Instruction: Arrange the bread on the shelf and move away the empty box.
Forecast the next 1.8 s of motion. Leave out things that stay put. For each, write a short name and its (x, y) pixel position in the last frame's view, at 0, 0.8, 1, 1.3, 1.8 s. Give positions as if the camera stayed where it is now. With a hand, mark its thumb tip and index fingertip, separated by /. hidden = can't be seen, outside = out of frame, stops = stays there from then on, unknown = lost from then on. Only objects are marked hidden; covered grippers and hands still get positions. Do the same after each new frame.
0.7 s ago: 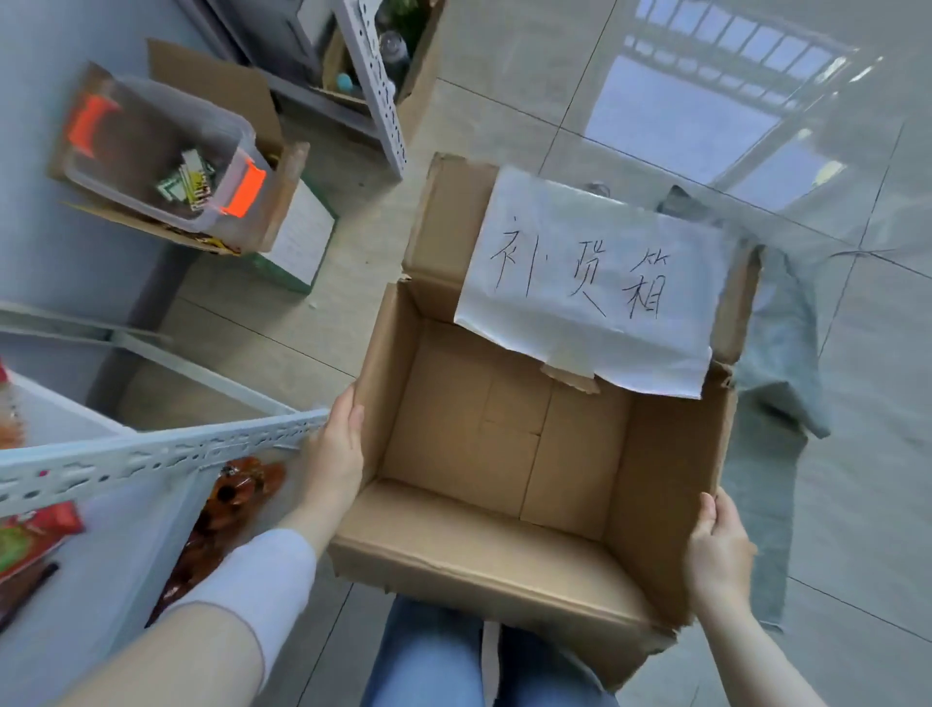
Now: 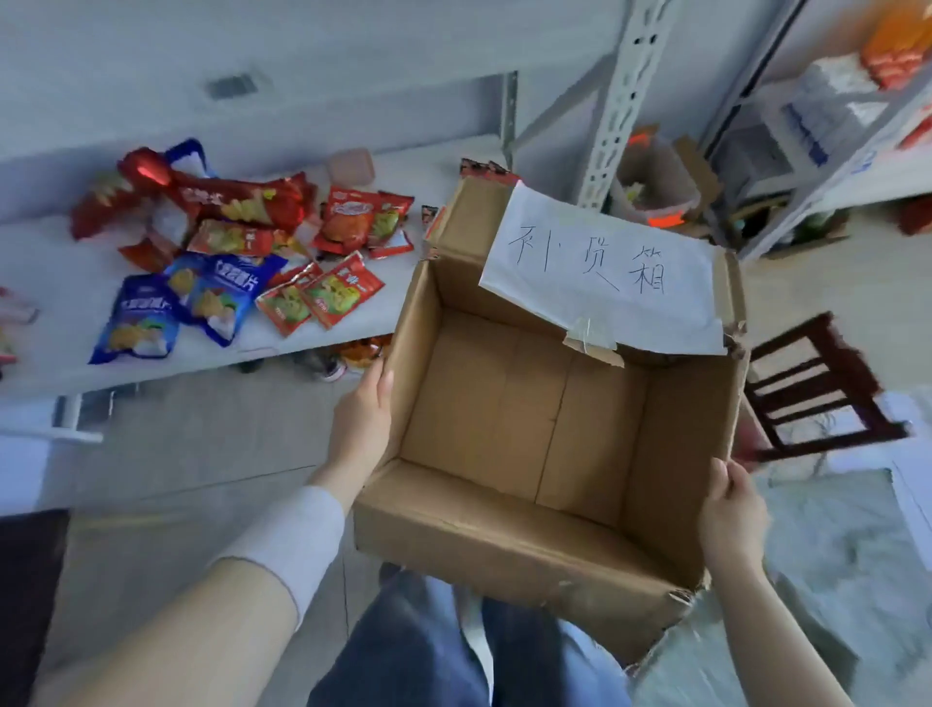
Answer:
empty cardboard box with paper label: (550, 423) outside outside outside outside
left hand: (385, 372)/(378, 354) outside outside outside outside
right hand: (721, 462)/(715, 461) outside outside outside outside

